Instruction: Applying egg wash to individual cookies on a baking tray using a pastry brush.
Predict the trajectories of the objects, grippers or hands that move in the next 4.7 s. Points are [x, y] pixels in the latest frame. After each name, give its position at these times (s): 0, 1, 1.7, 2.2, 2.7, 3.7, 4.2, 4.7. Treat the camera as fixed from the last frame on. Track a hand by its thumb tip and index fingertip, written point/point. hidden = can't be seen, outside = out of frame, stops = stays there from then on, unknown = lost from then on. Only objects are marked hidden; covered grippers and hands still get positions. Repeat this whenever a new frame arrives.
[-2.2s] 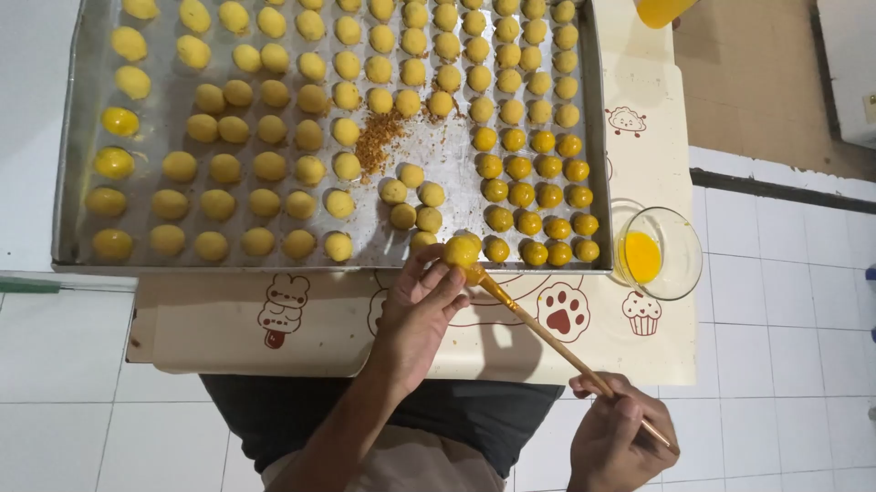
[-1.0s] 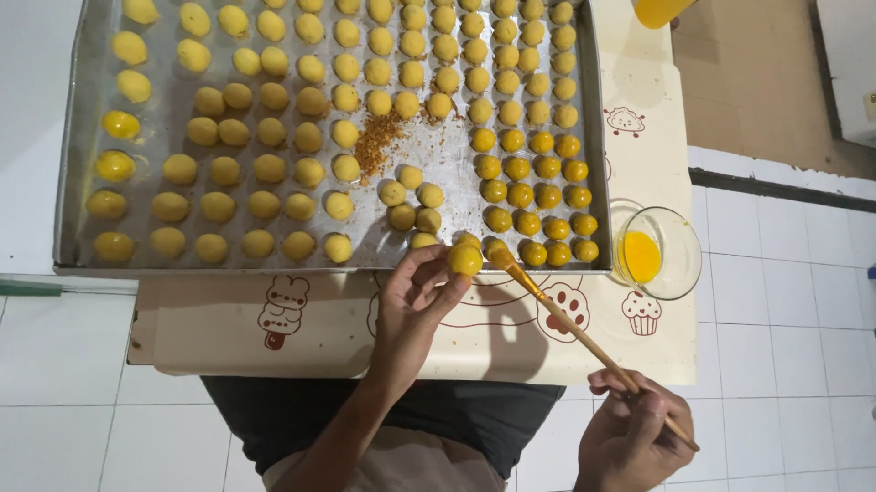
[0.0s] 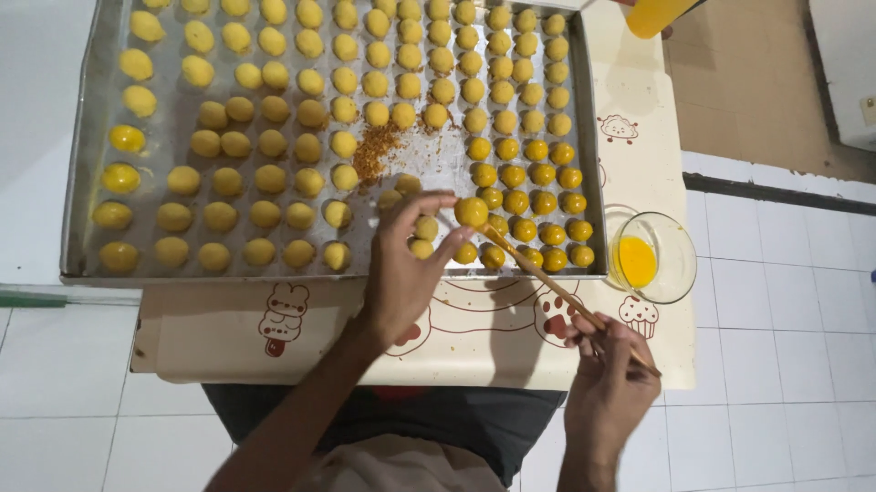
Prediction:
wooden-handled pastry brush: [568, 299] [520, 216] [526, 219] [621, 281] [710, 357] [706, 339] stops
round yellow cookie: [471, 212] [454, 150] stops
round yellow cookie: [427, 203] [427, 203] [427, 203] [427, 203] [438, 205] [452, 222] [420, 242] [431, 245]
left hand: [467, 233]/[455, 205] [444, 162]/[439, 149] [425, 175]/[427, 151] [400, 203]/[399, 186] [429, 201]/[420, 207] [453, 235]/[439, 218] [424, 253]/[407, 229] [427, 254]/[419, 231]
right hand: [614, 324]/[598, 319] [544, 228]/[532, 224] [544, 233]/[539, 227] [657, 308]/[645, 305] [746, 392]/[727, 383] [742, 358]/[721, 351] stops

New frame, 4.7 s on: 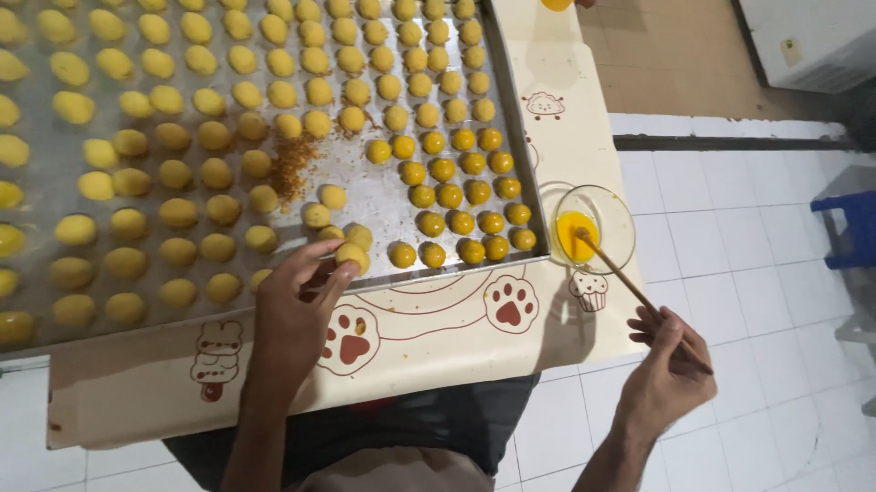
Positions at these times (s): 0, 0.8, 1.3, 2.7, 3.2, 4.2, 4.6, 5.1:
wooden-handled pastry brush: [643, 301] [665, 300] [638, 299] [658, 302] [587, 316] [496, 316] [510, 324] [514, 323]
round yellow cookie: [352, 258] [364, 269] [374, 271] [375, 266] [366, 268] [378, 260] [392, 259] [389, 258]
left hand: [355, 266]/[346, 243] [368, 281]/[358, 252] [371, 281]/[367, 258] [373, 279]/[370, 250] [362, 280]/[363, 249] [367, 273]/[371, 249] [385, 274]/[386, 244] [381, 274]/[382, 246]
right hand: [675, 316]/[663, 310] [690, 326]/[685, 313] [660, 320]/[655, 306] [687, 330]/[676, 325] [620, 341]/[606, 338] [543, 351]/[538, 339] [553, 354]/[548, 344] [557, 353]/[553, 341]

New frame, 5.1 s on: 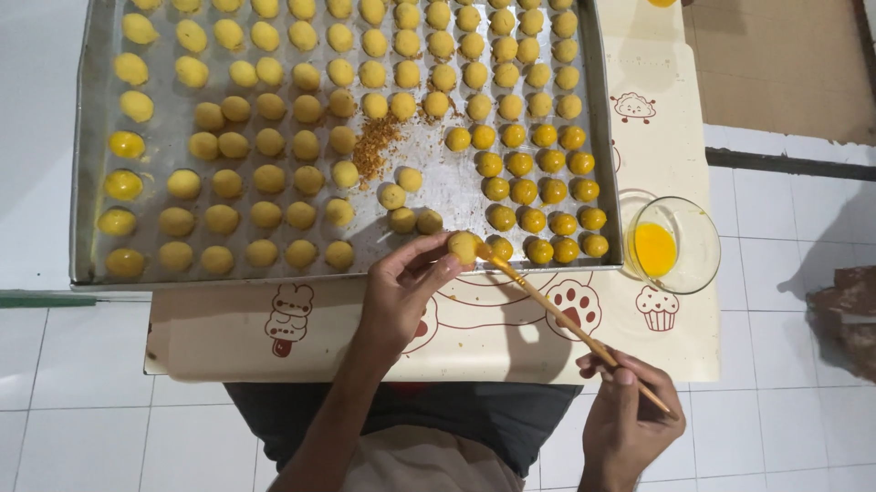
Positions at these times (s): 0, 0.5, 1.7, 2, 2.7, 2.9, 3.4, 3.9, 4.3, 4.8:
wooden-handled pastry brush: [578, 331] [589, 329] [609, 342] [605, 339] [642, 352] [639, 356] [630, 356] [619, 352] [609, 355] [608, 351]
round yellow cookie: [463, 247] [460, 243] [489, 248] [505, 252] [530, 260] [532, 256] [524, 254] [521, 255] [510, 254] [505, 251]
left hand: [453, 262]/[454, 235] [450, 259]/[453, 230] [481, 261]/[479, 235] [496, 266]/[492, 240] [522, 271]/[518, 248] [526, 270]/[516, 243] [516, 271]/[511, 250] [515, 271]/[508, 230] [503, 271]/[499, 239] [498, 271]/[491, 239]
right hand: [622, 369]/[617, 356] [634, 361]/[628, 356] [662, 372]/[645, 370] [665, 373]/[646, 370] [695, 391]/[677, 384] [687, 395]/[667, 383] [678, 394]/[659, 383] [668, 398]/[652, 385] stops

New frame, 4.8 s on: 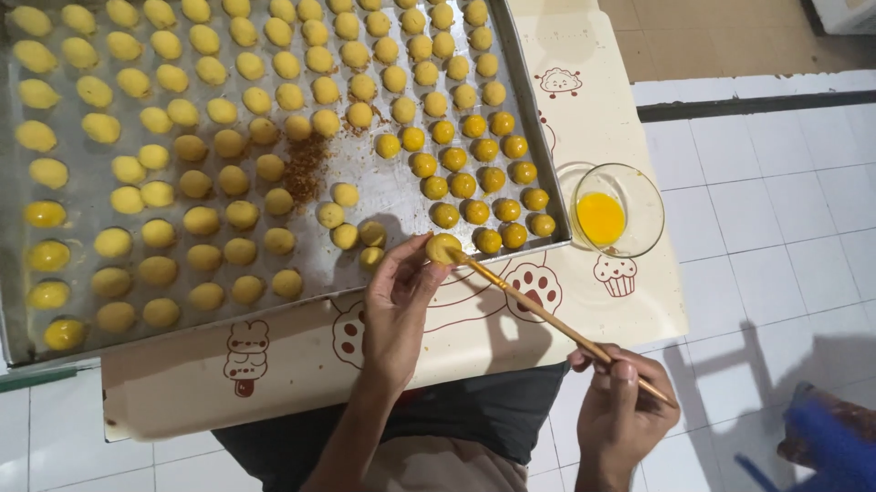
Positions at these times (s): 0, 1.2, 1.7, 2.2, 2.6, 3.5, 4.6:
wooden-handled pastry brush: [561, 328] [563, 325] [566, 322] [547, 317] [547, 322] [558, 316] [573, 334]
right hand: [618, 364]/[607, 354] [612, 364]/[608, 354] [613, 363]/[609, 352] [597, 356]/[588, 347] [608, 367]/[599, 357] [626, 347]/[608, 349] [622, 379]/[621, 364]

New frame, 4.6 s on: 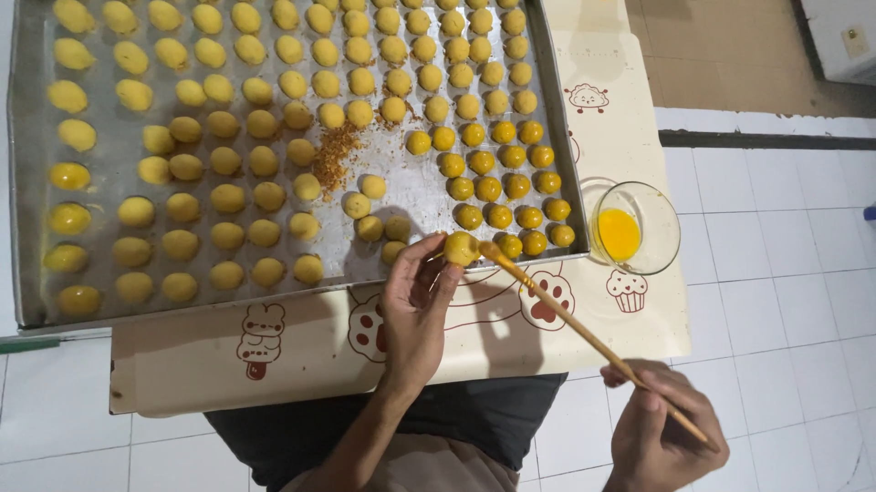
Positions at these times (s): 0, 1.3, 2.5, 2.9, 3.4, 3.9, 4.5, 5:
wooden-handled pastry brush: [595, 343] [579, 340] [539, 313] [552, 312] [536, 317] [559, 320] [545, 324] [559, 323]
round yellow cookie: [460, 247] [446, 243] [441, 237] [440, 232] [431, 230] stops
left hand: [455, 272]/[440, 240] [441, 265]/[430, 235] [431, 261]/[427, 232] [427, 262]/[423, 224] [421, 257]/[411, 229] [418, 257]/[408, 226] [427, 260]/[414, 234] [425, 260]/[413, 226]
right hand: [644, 390]/[641, 376] [623, 377]/[616, 364] [585, 355]/[580, 341] [593, 351]/[591, 336] [585, 366]/[585, 351] [607, 365]/[604, 354] [602, 364]/[594, 356] [622, 354]/[607, 354]

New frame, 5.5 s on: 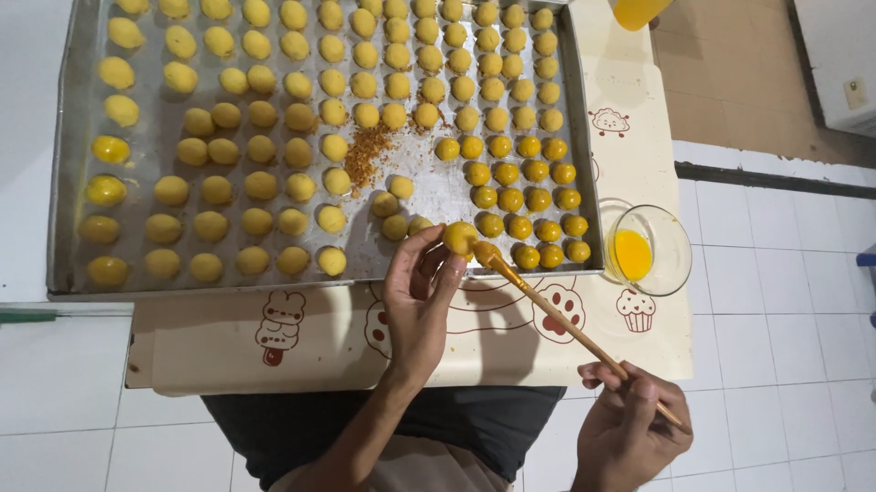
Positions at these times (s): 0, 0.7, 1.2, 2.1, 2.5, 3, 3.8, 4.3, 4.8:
wooden-handled pastry brush: [582, 338] [583, 327] [573, 341] [571, 365] [576, 363] [567, 361] [586, 344] [585, 348] [585, 354]
right hand: [644, 377]/[625, 377] [641, 363]/[625, 366] [636, 380]/[616, 372] [618, 414]/[610, 400] [627, 417]/[619, 403] [608, 410]/[603, 394] [646, 397]/[634, 377] [645, 397]/[630, 381] [632, 400]/[624, 382]

